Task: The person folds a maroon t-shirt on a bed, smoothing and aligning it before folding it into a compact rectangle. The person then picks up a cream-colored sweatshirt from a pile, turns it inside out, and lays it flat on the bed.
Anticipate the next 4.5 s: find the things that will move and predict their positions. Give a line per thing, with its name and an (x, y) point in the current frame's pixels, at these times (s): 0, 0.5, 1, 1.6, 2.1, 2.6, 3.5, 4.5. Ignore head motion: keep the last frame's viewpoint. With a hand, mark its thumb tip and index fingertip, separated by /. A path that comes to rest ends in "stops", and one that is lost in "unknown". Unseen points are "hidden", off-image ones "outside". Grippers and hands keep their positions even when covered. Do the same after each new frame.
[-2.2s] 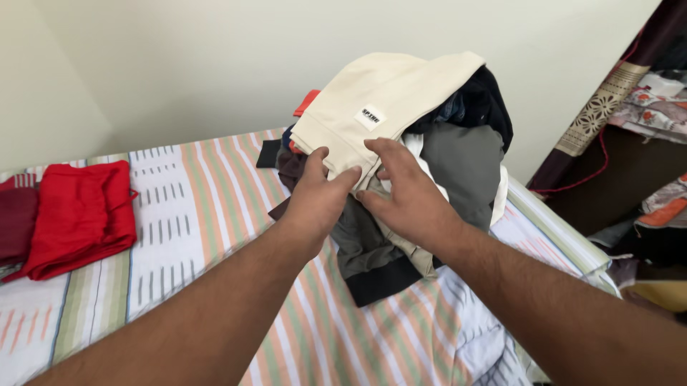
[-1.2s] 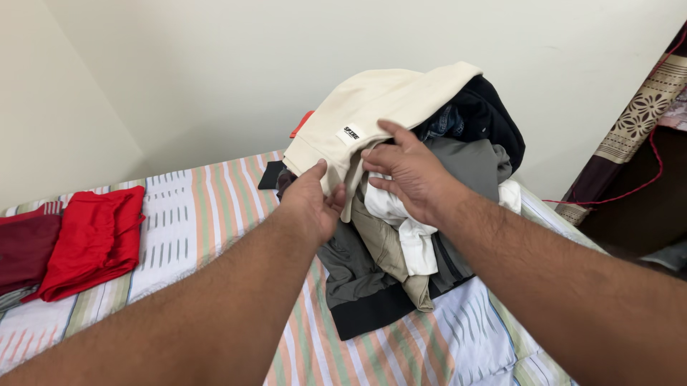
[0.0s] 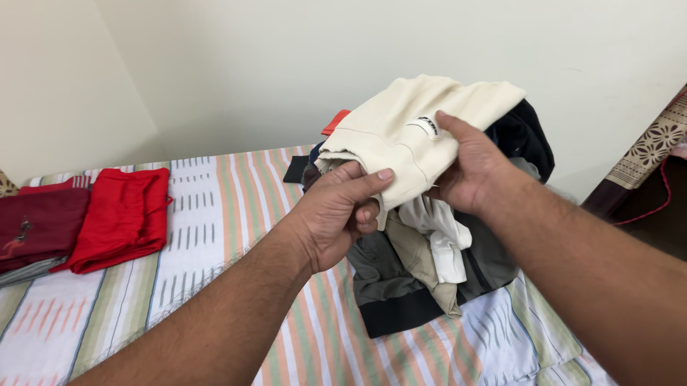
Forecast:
cream sweatshirt: (413, 129) (410, 148) (401, 158) (412, 132) (412, 154) (385, 184) (368, 241) (312, 298)
left hand: (386, 172)/(384, 176) (402, 236)/(401, 231) (363, 216)/(358, 257) (412, 142)/(373, 118) (387, 165)/(388, 160) (333, 205)/(345, 203) (374, 187)/(350, 152) (281, 246)/(280, 251)
right hand: (440, 117)/(418, 132) (471, 114)/(458, 115) (438, 115)/(441, 64) (379, 192)/(370, 172) (431, 180)/(397, 193) (460, 149)/(430, 152) (386, 200)/(383, 169) (307, 271)/(304, 247)

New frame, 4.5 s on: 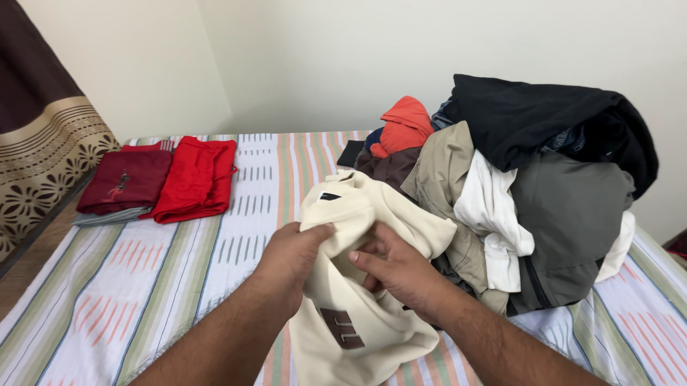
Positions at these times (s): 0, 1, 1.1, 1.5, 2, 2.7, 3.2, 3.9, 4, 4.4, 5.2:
cream sweatshirt: (354, 281) (355, 305) (357, 312) (350, 268) (302, 263) (289, 276) (287, 260) (283, 272) (276, 274) (221, 298) (200, 307)
left hand: (330, 226)/(327, 230) (283, 244)/(301, 253) (267, 229)/(293, 252) (268, 250)/(273, 255) (218, 243)/(233, 229) (218, 263)/(236, 249) (198, 257)/(216, 246) (156, 236)/(178, 233) (144, 231)/(165, 232) (94, 235)/(121, 235) (83, 228)/(122, 230)
right hand: (351, 254)/(350, 230) (316, 264)/(313, 260) (308, 276)/(305, 260) (261, 359)/(282, 310) (226, 340)/(242, 275) (244, 350)/(256, 298) (220, 319)/(234, 293) (203, 298)/(215, 280) (185, 290)/(193, 271) (157, 293)/(163, 279) (138, 296)/(146, 282)

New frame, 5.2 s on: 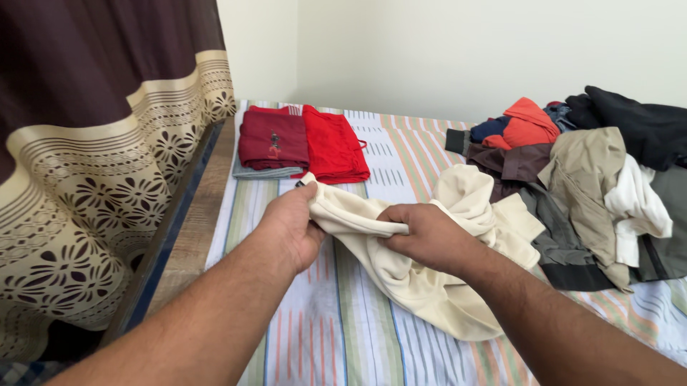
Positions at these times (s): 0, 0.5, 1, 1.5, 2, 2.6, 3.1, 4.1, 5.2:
cream sweatshirt: (440, 257) (442, 266) (455, 265) (442, 268) (435, 272) (448, 265) (455, 258) (451, 265) (465, 253)
left hand: (309, 180)/(326, 187) (318, 182)/(324, 189) (345, 180)/(333, 178) (365, 215)/(333, 187) (358, 219)/(336, 190) (341, 189)/(338, 187) (355, 177)/(356, 184) (353, 189)/(358, 194) (371, 203)/(385, 207)
right hand: (386, 244)/(377, 233) (399, 248)/(389, 233) (413, 240)/(405, 238) (393, 231)/(392, 241) (396, 238)/(395, 249) (411, 256)/(399, 246) (428, 214)/(411, 211) (420, 225)/(406, 216) (403, 258)/(386, 201)

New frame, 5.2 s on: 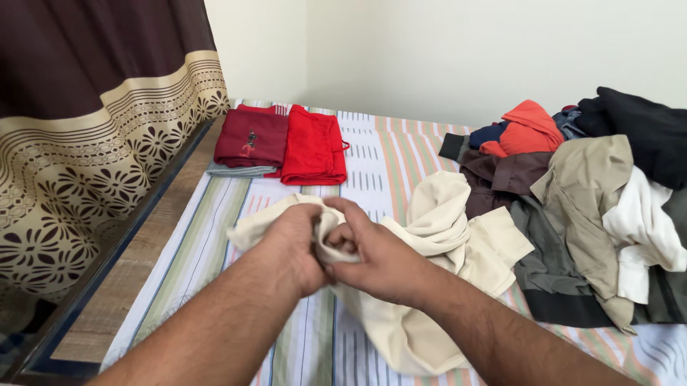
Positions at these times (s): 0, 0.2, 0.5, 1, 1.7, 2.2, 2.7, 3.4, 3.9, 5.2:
cream sweatshirt: (413, 268) (413, 266) (393, 256) (392, 234) (355, 266) (340, 280) (328, 255) (327, 221) (345, 193) (230, 166)
left hand: (319, 208)/(339, 213) (292, 207)/(311, 202) (242, 172)/(293, 179) (248, 132)/(260, 138) (212, 225)/(220, 227) (243, 228)/(259, 188) (250, 137)/(304, 137) (220, 116)/(239, 106) (236, 165)/(236, 127) outside
right hand: (337, 268)/(330, 206) (350, 273)/(360, 197) (388, 293)/(382, 243) (451, 202)/(447, 193) (399, 338)/(391, 316) (377, 233)/(391, 195) (320, 240)/(300, 212) (331, 176)/(311, 170) (409, 122)/(426, 118) (326, 147)/(314, 104)

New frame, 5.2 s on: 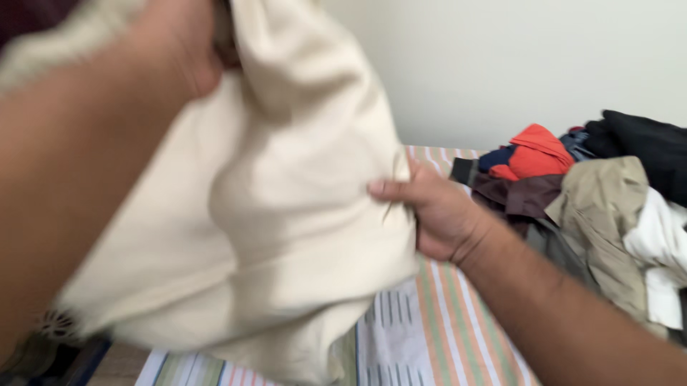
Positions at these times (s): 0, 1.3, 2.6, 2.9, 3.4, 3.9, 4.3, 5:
cream sweatshirt: (268, 204) (290, 262) (319, 196) (318, 162) (343, 290) (347, 307) (350, 314) (371, 293)
left hand: outside (127, 294)/(166, 267) (132, 55)/(192, 25) (119, 153)/(152, 129) (180, 316)/(204, 310) (158, 351)/(177, 337) outside (248, 355)/(233, 353)
right hand: (363, 185)/(345, 144) (470, 243)/(443, 237) (544, 118)/(510, 106) (603, 155)/(554, 138) (511, 334)/(499, 345) (544, 357)/(529, 348) (557, 369)/(546, 358) (556, 337)/(538, 344)

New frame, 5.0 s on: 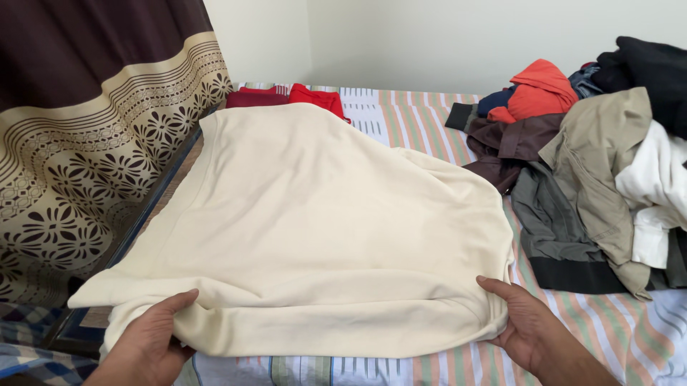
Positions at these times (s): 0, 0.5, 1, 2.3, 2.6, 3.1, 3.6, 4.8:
cream sweatshirt: (311, 236) (303, 234) (285, 252) (295, 272) (281, 260) (285, 270) stops
left hand: (193, 287)/(188, 288) (199, 280)/(210, 280) (172, 311)/(184, 303) (189, 345)/outside (204, 301)/(248, 338) (226, 309)/(230, 316) (125, 256)/(149, 246) (114, 313)/(92, 343)
right hand: (482, 275)/(472, 282) (480, 299)/(466, 305) (492, 335)/(479, 325) (479, 334)/(452, 323) (454, 289)/(427, 280) (469, 305)/(439, 290) (482, 328)/(462, 314) (510, 342)/(509, 332)

